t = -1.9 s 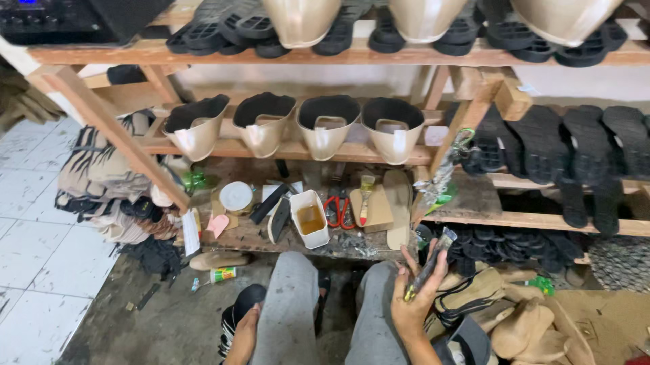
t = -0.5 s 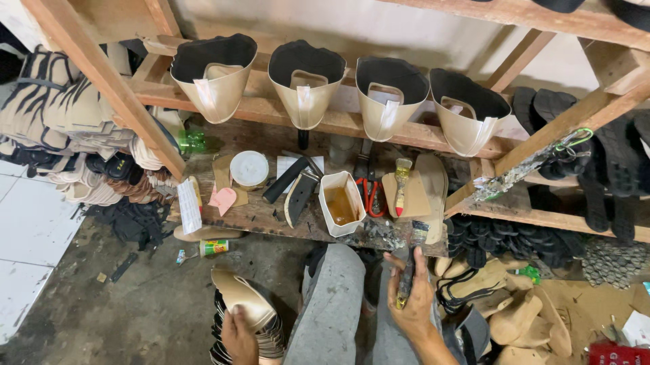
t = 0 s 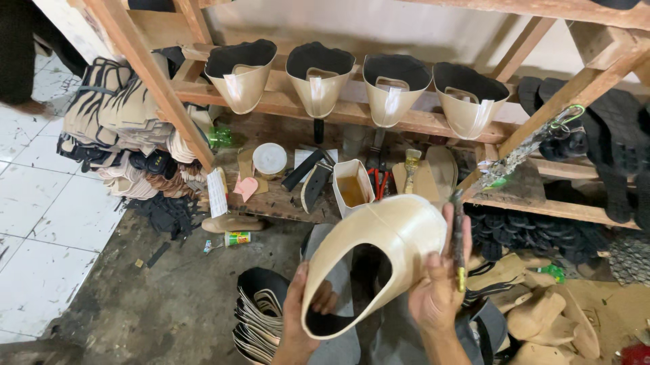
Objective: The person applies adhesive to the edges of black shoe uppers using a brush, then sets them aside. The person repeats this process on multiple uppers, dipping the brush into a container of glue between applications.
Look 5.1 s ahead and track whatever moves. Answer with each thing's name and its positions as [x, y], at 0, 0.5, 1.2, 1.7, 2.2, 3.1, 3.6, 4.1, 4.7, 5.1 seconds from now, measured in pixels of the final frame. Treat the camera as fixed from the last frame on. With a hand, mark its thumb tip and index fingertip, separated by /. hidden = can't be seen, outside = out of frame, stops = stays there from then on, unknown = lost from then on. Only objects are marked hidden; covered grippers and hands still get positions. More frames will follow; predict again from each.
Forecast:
glue brush with yellow-tipped handle: [458, 243] [454, 224] [364, 165] [351, 174] [379, 184] [490, 227] [464, 244] [442, 240] [423, 272] [428, 270]
beige shoe upper with black lining: [371, 262] [343, 270] [296, 298] [308, 300] [313, 287] [295, 232] [297, 225] [340, 240] [375, 291] [375, 289]
left hand: [301, 266]/[319, 264] [345, 278]/[349, 272] [328, 272]/[331, 280] [330, 277]/[334, 272] [332, 272]/[336, 268] [358, 250]/[368, 245] [362, 251]/[373, 241] [358, 253]/[368, 237] [342, 241]/[349, 223] [346, 238]/[352, 223]
right hand: [433, 257]/[467, 217] [428, 232]/[440, 198] [359, 178]/[363, 173] [356, 190]/[361, 181] [378, 192]/[385, 185] [433, 226]/[437, 211] [426, 235]/[431, 222] [414, 235]/[418, 223] [419, 268]/[403, 238] [419, 264]/[402, 236]

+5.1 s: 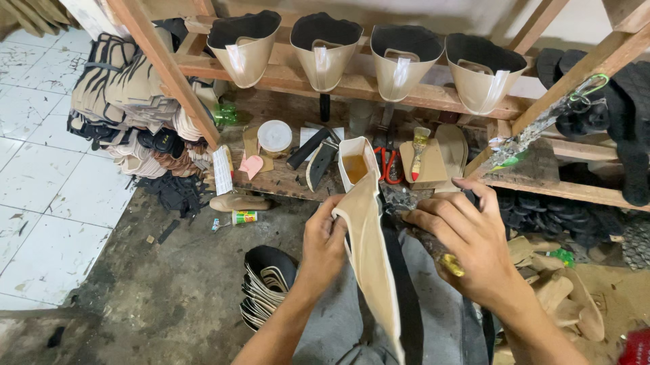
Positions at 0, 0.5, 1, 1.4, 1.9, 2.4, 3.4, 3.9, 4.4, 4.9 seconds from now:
glue brush with yellow-tipped handle: [432, 246] [418, 224] [411, 213] [415, 213] [428, 181] [352, 164] [471, 179] [468, 223] [429, 180] [489, 208]
beige shoe upper with black lining: [378, 266] [378, 265] [379, 270] [370, 266] [368, 260] [345, 268] [339, 267] [359, 264] [364, 268] [350, 252]
left hand: [350, 215]/[356, 201] [346, 210]/[354, 196] [348, 212]/[356, 196] [348, 209]/[343, 188] [336, 209]/[340, 188] [328, 207]/[328, 205] [339, 201]/[345, 187] [354, 207]/[356, 195] [366, 213]/[360, 198] [336, 201]/[314, 169]
right hand: [423, 241]/[406, 212] [410, 232]/[405, 209] [401, 221]/[401, 208] [405, 223]/[403, 208] [397, 197]/[397, 188] [356, 174]/[363, 168] [438, 186]/[440, 175] [427, 214]/[431, 198] [412, 203]/[410, 189] [457, 230]/[448, 214]

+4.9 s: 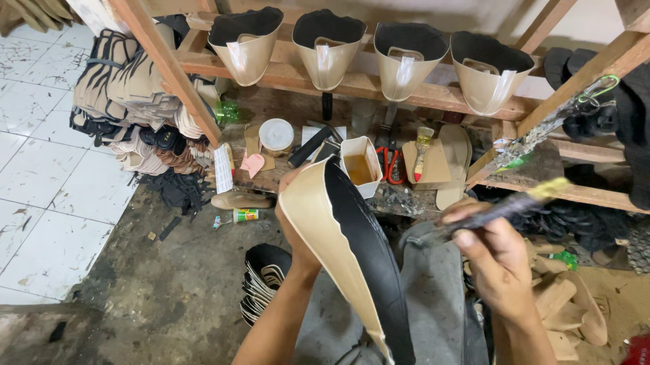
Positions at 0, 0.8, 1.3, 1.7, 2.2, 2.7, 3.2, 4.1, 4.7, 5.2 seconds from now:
glue brush with yellow-tipped handle: [493, 212] [508, 298] [521, 222] [471, 209] [470, 219] [460, 211] [464, 215] [466, 229] [478, 203] [356, 159]
beige shoe upper with black lining: [350, 253] [365, 264] [354, 259] [357, 256] [357, 260] [355, 258] [353, 259] [348, 252] [294, 251] [292, 264]
left hand: [337, 202]/[315, 170] [355, 218]/[338, 190] [370, 242]/[374, 226] [373, 245]/[374, 218] [372, 242]/[375, 211] [372, 238]/[369, 230] [366, 232]/[368, 208] [372, 240]/[362, 204] [334, 232]/[312, 193] [330, 252]/[335, 247]
right hand: [459, 233]/[451, 217] [499, 307]/[493, 276] [463, 221]/[470, 204] [432, 211]/[435, 199] [430, 218]/[432, 205] [425, 224]/[426, 210] [427, 228]/[428, 214] [431, 233]/[431, 218] [435, 210]/[435, 199] [359, 178]/[363, 170]

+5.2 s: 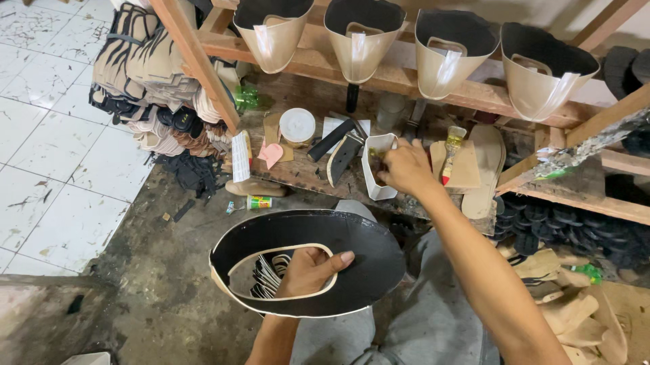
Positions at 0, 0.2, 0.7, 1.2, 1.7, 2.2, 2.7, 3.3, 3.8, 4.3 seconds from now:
glue brush with yellow-tipped handle: [378, 155] [404, 145] [489, 207] [492, 222] [483, 202] [372, 158] [478, 204] [488, 227] [509, 251] [500, 283]
beige shoe upper with black lining: [308, 264] [301, 261] [316, 253] [311, 262] [320, 286] [319, 282] [327, 280] [353, 285] [351, 274] [366, 270]
left hand: [348, 255]/[353, 249] [341, 239]/[349, 249] [361, 242]/[367, 258] [356, 238]/[367, 258] [333, 223]/[336, 253] [341, 249]/[345, 259] [356, 244]/[364, 252] [376, 242]/[366, 273] [367, 225]/[366, 223] [398, 254]/[382, 268]
right hand: [380, 176]/[385, 168] [401, 176]/[413, 167] [449, 225]/[443, 212] [462, 247]/[452, 231] [449, 232]/[446, 219] [382, 179]/[387, 172] [447, 214]/[446, 199] [455, 245]/[453, 229] [473, 266]/[471, 250] [459, 260]/[471, 245]

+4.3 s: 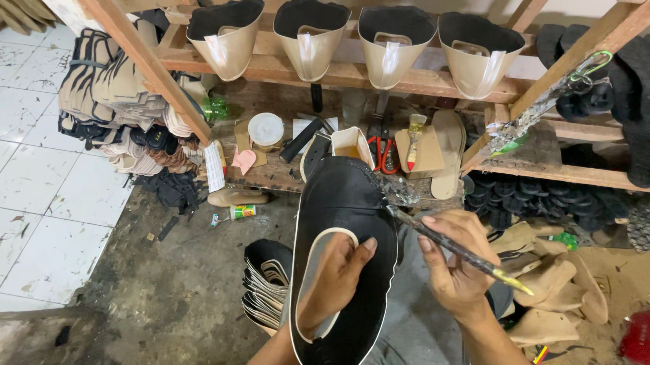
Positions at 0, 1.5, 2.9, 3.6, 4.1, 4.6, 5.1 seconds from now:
glue brush with yellow-tipped handle: [459, 250] [450, 254] [507, 268] [632, 314] outside [625, 150] [454, 228]
beige shoe upper with black lining: [343, 259] [344, 231] [308, 205] [539, 201] outside [590, 62] [590, 62]
left hand: [371, 239]/[358, 255] [363, 218]/[345, 229] [343, 195]/[338, 176] [388, 223]/[386, 191] [288, 233]/[279, 213] [267, 242]/[260, 226] [269, 263]/[265, 258]
right hand: [422, 235]/[430, 219] [418, 249]/[420, 236] [468, 271]/[467, 251] [555, 294]/outside outside [560, 136]/outside [432, 231]/[471, 211]

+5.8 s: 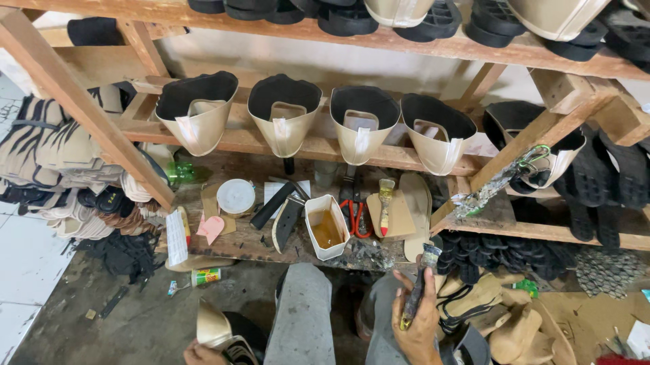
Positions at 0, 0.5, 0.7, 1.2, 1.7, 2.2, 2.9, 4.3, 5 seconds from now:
glue brush with yellow-tipped handle: [417, 287] [412, 284] [449, 292] [430, 259] [329, 207] [353, 208] [397, 270] [403, 304] [378, 300]
beige shoe upper with black lining: [221, 330] [255, 318] [345, 301] [303, 318] [270, 328] [261, 288] [305, 264] [352, 357] [358, 353]
left hand: [187, 330]/[191, 327] [157, 333]/[176, 335] [254, 312]/[278, 302] [310, 325]/[315, 312] [299, 319]/[308, 317] [297, 303]/[300, 303] [326, 305]/[333, 309] [332, 295]/[334, 277] [326, 289]/[327, 273]
right hand: [401, 292]/[431, 268] [388, 308]/[423, 260] [402, 308]/[457, 259] [405, 266]/[409, 226] [326, 222]/[336, 212] [350, 224]/[362, 215] [381, 277]/[380, 263] [396, 307]/[384, 282] [389, 309]/[372, 286]

